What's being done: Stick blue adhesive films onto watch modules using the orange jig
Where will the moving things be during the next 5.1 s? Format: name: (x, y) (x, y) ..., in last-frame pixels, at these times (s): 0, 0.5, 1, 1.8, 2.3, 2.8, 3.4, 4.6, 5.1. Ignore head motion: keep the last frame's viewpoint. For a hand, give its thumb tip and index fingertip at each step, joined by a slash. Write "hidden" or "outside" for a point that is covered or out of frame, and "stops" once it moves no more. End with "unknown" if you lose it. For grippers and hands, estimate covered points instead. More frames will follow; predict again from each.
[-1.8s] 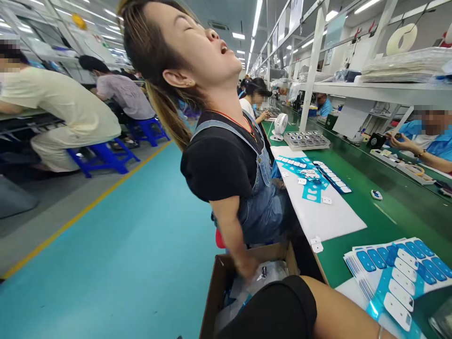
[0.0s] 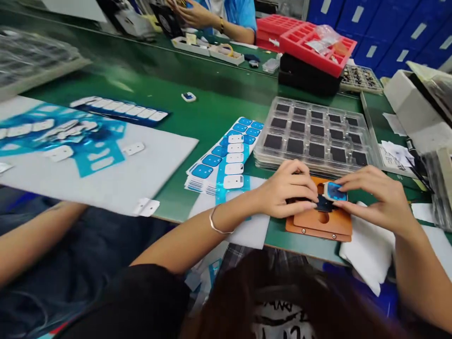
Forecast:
white watch module: (335, 192) (322, 202) (323, 201) (328, 204) (332, 207) (339, 197) (327, 196) (315, 183) (310, 186)
small white backing paper: hidden hidden hidden hidden hidden (327, 195) (316, 195) (407, 171) (377, 183)
left hand: (314, 208)/(316, 207) (309, 185)/(306, 193) (307, 186)/(305, 192) (243, 176)/(281, 173) (271, 199)/(296, 186) (320, 223)/(326, 179) (316, 218)/(323, 177) (301, 212)/(314, 159) (287, 200)/(312, 166)
right hand: (336, 202)/(337, 195) (322, 212)/(322, 202) (322, 213)/(322, 202) (288, 224)/(276, 181) (325, 205)/(319, 187) (343, 194)/(327, 180) (326, 195)/(326, 193) (414, 171)/(423, 175) (373, 166)/(380, 175)

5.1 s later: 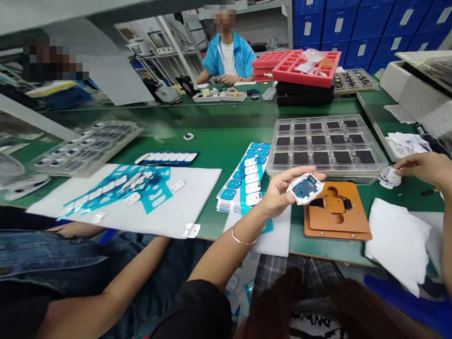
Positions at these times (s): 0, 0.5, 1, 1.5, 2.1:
white watch module: (305, 188) (303, 189) (281, 159) (234, 133) (237, 139)
left hand: (295, 203)/(316, 171) (292, 204)/(314, 173) (280, 164)/(289, 145) (244, 124)/(241, 125) (283, 132)/(279, 132)
right hand: (383, 158)/(394, 165) (388, 171)/(392, 173) (379, 183)/(390, 180) (373, 181)/(375, 182) (370, 179)/(371, 181)

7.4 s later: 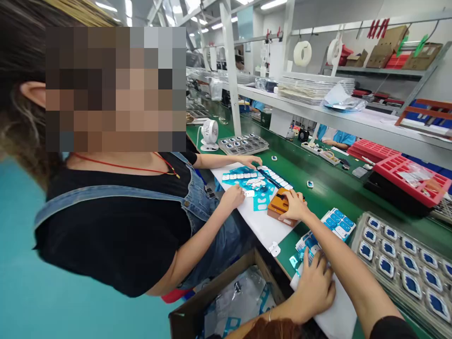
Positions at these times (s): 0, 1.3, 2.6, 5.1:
orange jig with white clips: (427, 117) (427, 117) hidden outside
blue film strip with white tabs: (304, 256) (304, 217) (307, 216) (307, 216)
left hand: (336, 286)/(339, 267) (307, 240)/(307, 233) outside/(378, 252) (317, 258)/(313, 242)
right hand: (279, 219)/(282, 196) outside unknown

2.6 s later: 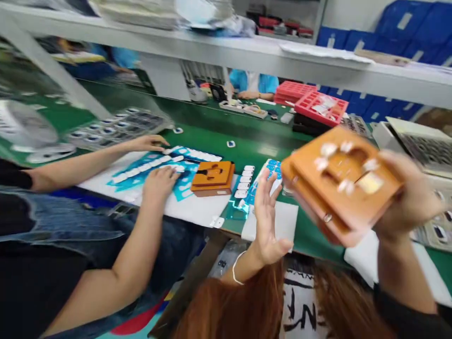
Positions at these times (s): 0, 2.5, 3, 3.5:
left hand: (287, 248)/(265, 182) (261, 209)/(255, 199) (259, 211)/(254, 199) (257, 211)/(251, 202)

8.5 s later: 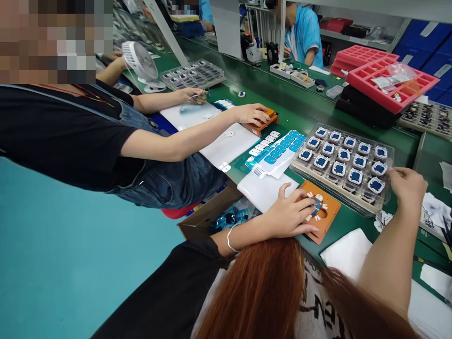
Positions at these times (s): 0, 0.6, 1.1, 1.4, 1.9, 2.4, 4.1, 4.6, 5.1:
blue film strip with white tabs: (263, 146) (263, 146) (258, 143) (252, 158) (241, 94) (225, 73) (229, 104) (226, 102) (235, 109)
left hand: (319, 231)/(315, 211) (257, 157)/(247, 147) (248, 150)/(253, 140) (239, 172)/(252, 165) (207, 70)/(206, 65) (229, 68)/(220, 54) (242, 103)/(239, 102) (243, 108)/(239, 105) (239, 116)/(241, 116)

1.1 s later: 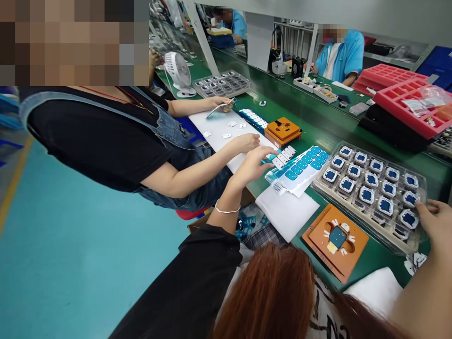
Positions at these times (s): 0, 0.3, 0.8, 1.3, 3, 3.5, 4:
blue film strip with white tabs: (282, 159) (276, 174) (276, 113) (258, 89) (254, 115) (252, 114) (259, 120)
left hand: (273, 165)/(278, 156) (263, 187)/(274, 181) (249, 90)/(249, 86) (263, 85)/(256, 72) (267, 115)/(263, 114) (267, 120)/(263, 117) (264, 129)/(266, 129)

